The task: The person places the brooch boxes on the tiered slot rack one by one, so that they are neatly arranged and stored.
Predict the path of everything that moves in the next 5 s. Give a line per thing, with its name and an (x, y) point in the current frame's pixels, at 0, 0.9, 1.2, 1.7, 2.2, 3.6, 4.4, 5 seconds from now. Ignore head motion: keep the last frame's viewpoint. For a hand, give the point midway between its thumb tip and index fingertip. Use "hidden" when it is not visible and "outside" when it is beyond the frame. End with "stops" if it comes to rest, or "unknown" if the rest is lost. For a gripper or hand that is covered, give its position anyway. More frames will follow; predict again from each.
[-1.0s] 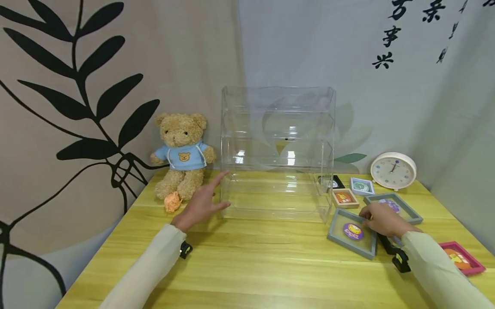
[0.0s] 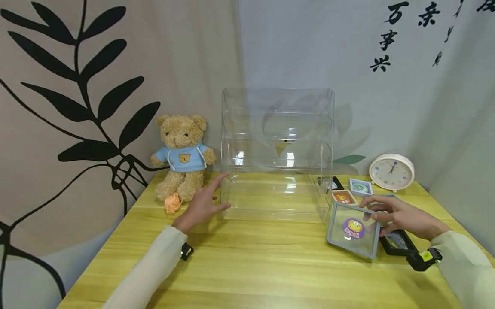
gray brooch box with purple and yellow badge: (353, 230) (333, 165) (321, 148) (303, 114) (281, 86) (255, 91) (246, 91) (246, 91)
right hand: (360, 209) (342, 150) (331, 132) (311, 99) (287, 77) (262, 80) (258, 82) (304, 122)

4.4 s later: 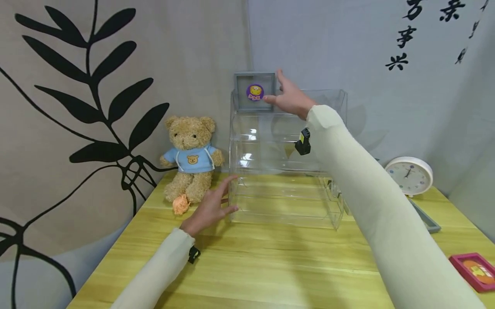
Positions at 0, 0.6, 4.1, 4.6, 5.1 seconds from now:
gray brooch box with purple pony badge: (425, 218) (425, 218) (404, 195) (393, 163) (385, 119)
right hand: (268, 82) (315, 124) (417, 184) (406, 153) (398, 109)

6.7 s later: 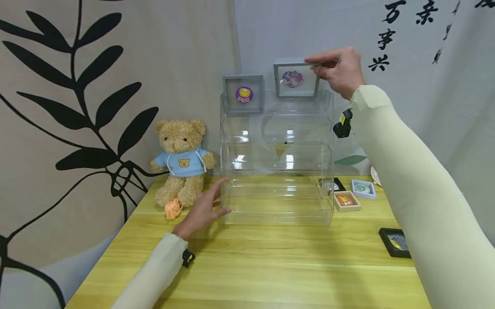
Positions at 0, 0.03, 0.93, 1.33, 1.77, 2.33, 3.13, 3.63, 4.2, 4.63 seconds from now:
gray brooch box with purple pony badge: (295, 79) (295, 79) (295, 94) stops
pink brooch box: hidden hidden (455, 252) (455, 252) (455, 252) (455, 252) (455, 252) (455, 252) (442, 245) (433, 241)

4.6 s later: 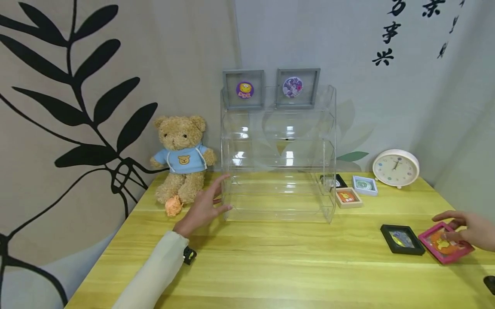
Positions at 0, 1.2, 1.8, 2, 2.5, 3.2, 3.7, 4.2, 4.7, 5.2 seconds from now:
pink brooch box: (445, 242) (341, 172) (311, 147) (303, 133) (287, 116) (262, 125) (245, 125) stops
right hand: (431, 224) (339, 160) (312, 137) (303, 124) (287, 110) (264, 118) (247, 122) (283, 143) (349, 191) (392, 237)

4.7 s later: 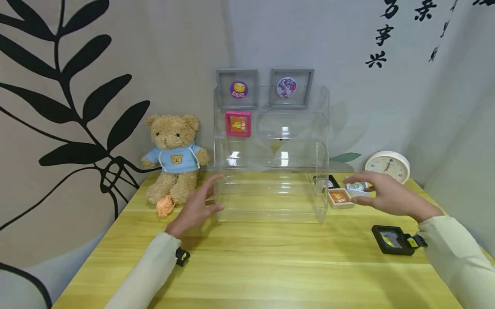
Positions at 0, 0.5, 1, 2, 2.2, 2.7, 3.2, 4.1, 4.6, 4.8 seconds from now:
black brooch box with yellow and gray badge: (392, 239) (391, 239) (385, 238) (365, 232) (366, 234) (343, 212) (315, 154) (284, 119) (283, 124) (283, 124)
right hand: (341, 192) (383, 238) (374, 235) (357, 225) (357, 222) (340, 204) (317, 149) (282, 115) stops

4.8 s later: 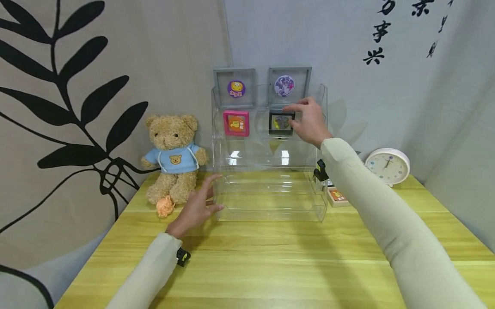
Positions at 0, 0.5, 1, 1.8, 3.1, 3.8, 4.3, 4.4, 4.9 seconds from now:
cream brooch box with orange badge: (338, 196) (338, 196) (338, 196) (337, 194) (347, 191) (337, 166) (288, 143) (281, 140) (257, 143)
right hand: (282, 117) (316, 136) (330, 173) (331, 192) (344, 182) (335, 157) (290, 138) (282, 137) (258, 140)

